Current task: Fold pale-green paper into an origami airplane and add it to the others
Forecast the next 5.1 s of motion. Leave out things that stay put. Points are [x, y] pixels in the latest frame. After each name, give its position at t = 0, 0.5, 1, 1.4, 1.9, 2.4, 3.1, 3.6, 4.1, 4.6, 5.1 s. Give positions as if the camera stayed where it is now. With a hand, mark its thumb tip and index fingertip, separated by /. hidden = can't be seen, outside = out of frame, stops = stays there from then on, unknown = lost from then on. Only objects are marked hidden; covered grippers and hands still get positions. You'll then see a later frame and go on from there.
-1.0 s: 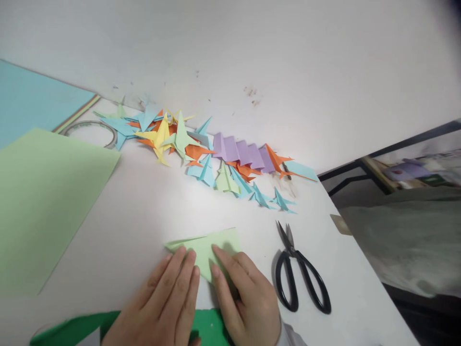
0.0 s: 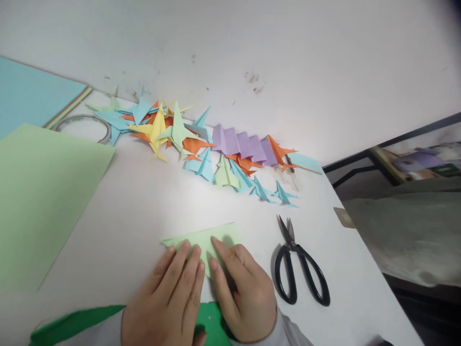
left hand: [206, 309]/[207, 267] [209, 309]/[207, 265] [207, 301]/[207, 263] [199, 282]/[208, 262] [204, 302]/[202, 263] [199, 305]/[194, 261] [192, 289]/[196, 261] [189, 287]/[196, 262] [191, 287]/[196, 262] [195, 298]/[197, 263] [197, 304]/[198, 263]

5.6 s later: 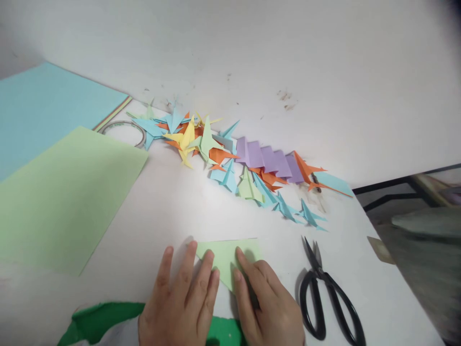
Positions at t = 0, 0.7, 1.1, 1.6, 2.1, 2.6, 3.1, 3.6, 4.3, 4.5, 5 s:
small folded pale-green paper: [226, 257] [226, 256] [228, 255] [228, 256] [234, 255] [245, 281] [240, 288] [232, 271] [235, 282] [233, 285] [237, 273]
left hand: [215, 306]/[219, 272] [221, 318]/[213, 264] [215, 321]/[215, 265] [224, 330]/[214, 265] [219, 328]/[216, 266] [211, 316]/[204, 258] [203, 287]/[179, 253] [207, 287]/[203, 276] [219, 322]/[217, 300] [221, 324]/[216, 306] [191, 281]/[195, 267]
right hand: [238, 277]/[237, 249] [240, 274]/[236, 248] [242, 274]/[239, 247] [236, 286]/[234, 259] [221, 298]/[220, 280] [252, 334]/[244, 317] [253, 340]/[248, 329] [230, 304]/[232, 289] [231, 315]/[220, 296] [231, 313]/[220, 298] [246, 288]/[236, 277]

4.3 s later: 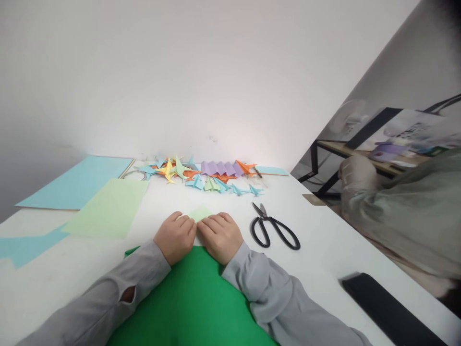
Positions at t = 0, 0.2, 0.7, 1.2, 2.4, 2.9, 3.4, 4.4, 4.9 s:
small folded pale-green paper: [200, 214] [200, 216] [203, 214] [204, 211] [199, 211] [200, 218] [200, 215] [204, 214] [213, 206]
left hand: [195, 228]/[197, 230] [196, 229]/[197, 233] [180, 216]/[183, 216] [164, 203]/[168, 200] [176, 204]/[180, 210] [188, 223]/[194, 226] [184, 222]/[193, 224] [185, 223]/[192, 224] [187, 225]/[194, 226]
right hand: [202, 228]/[198, 226] [202, 228]/[198, 228] [212, 223]/[205, 218] [214, 218]/[208, 215] [205, 226]/[200, 227] [209, 223]/[203, 221] [209, 224]/[202, 221] [205, 225]/[198, 214] [211, 222]/[202, 218]

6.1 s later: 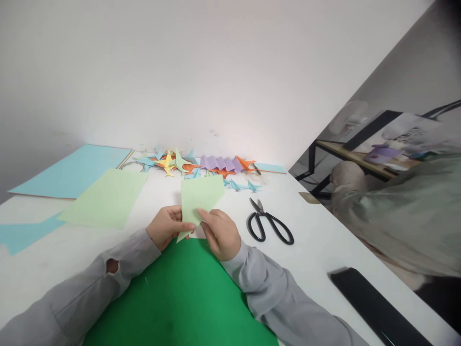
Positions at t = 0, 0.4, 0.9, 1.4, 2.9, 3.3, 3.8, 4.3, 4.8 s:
small folded pale-green paper: [198, 197] [200, 199] [200, 205] [205, 207] [202, 211] [198, 214] [199, 218] [198, 220] [198, 222]
left hand: [199, 228]/[198, 216] [201, 231]/[200, 226] [200, 237]/[197, 232] [201, 238]/[196, 233] [195, 213]/[191, 217] [193, 212]/[190, 216] [194, 216]/[195, 214] [194, 217]/[195, 214] [191, 215]/[192, 216]
right hand: [204, 225]/[198, 211] [195, 220]/[200, 233] [213, 206]/[213, 222] [222, 200]/[219, 216] [220, 200]/[219, 216] [209, 213]/[210, 216] stops

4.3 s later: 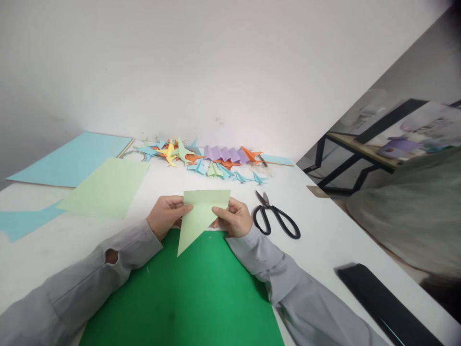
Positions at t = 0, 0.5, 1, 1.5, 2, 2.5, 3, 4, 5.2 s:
left hand: [197, 208]/[198, 205] [194, 206]/[195, 207] [188, 198]/[197, 200] [199, 213]/[201, 210] [198, 215]/[200, 205] [199, 212]/[200, 206] [198, 206]/[198, 213] [199, 210]/[200, 212] [199, 206]/[196, 215]
right hand: [212, 209]/[212, 205] [214, 207]/[214, 205] [213, 210]/[212, 205] [210, 213]/[209, 202] [223, 195]/[212, 210] [209, 207]/[213, 208] [209, 207]/[215, 207] [212, 203]/[214, 205] [211, 204]/[213, 205]

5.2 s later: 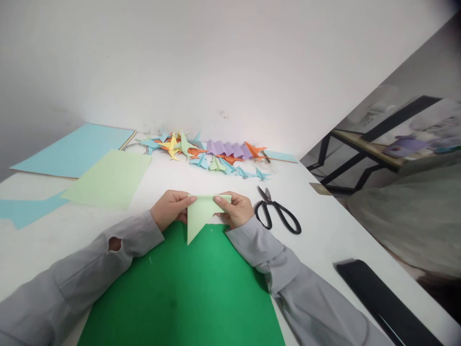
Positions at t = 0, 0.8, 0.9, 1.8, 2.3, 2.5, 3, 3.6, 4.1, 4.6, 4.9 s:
small folded pale-green paper: [204, 210] [203, 239] [203, 240] [207, 247] [209, 246] [205, 239] [199, 235] [197, 234] [198, 231] [198, 225] [198, 224]
left hand: [202, 199]/[198, 208] [208, 224]/[194, 232] [208, 225]/[194, 233] [208, 225]/[196, 232] [210, 221]/[198, 228] [209, 218]/[195, 227] [205, 212]/[192, 222] [205, 211]/[195, 221] [207, 213]/[198, 221] [201, 204]/[193, 216] [200, 202]/[191, 214]
right hand: [213, 197]/[216, 199] [203, 221]/[207, 227] [202, 221]/[207, 228] [202, 229]/[207, 232] [204, 227]/[208, 230] [203, 220]/[210, 228] [203, 221]/[209, 230] [201, 220]/[211, 230] [200, 219]/[217, 228] stops

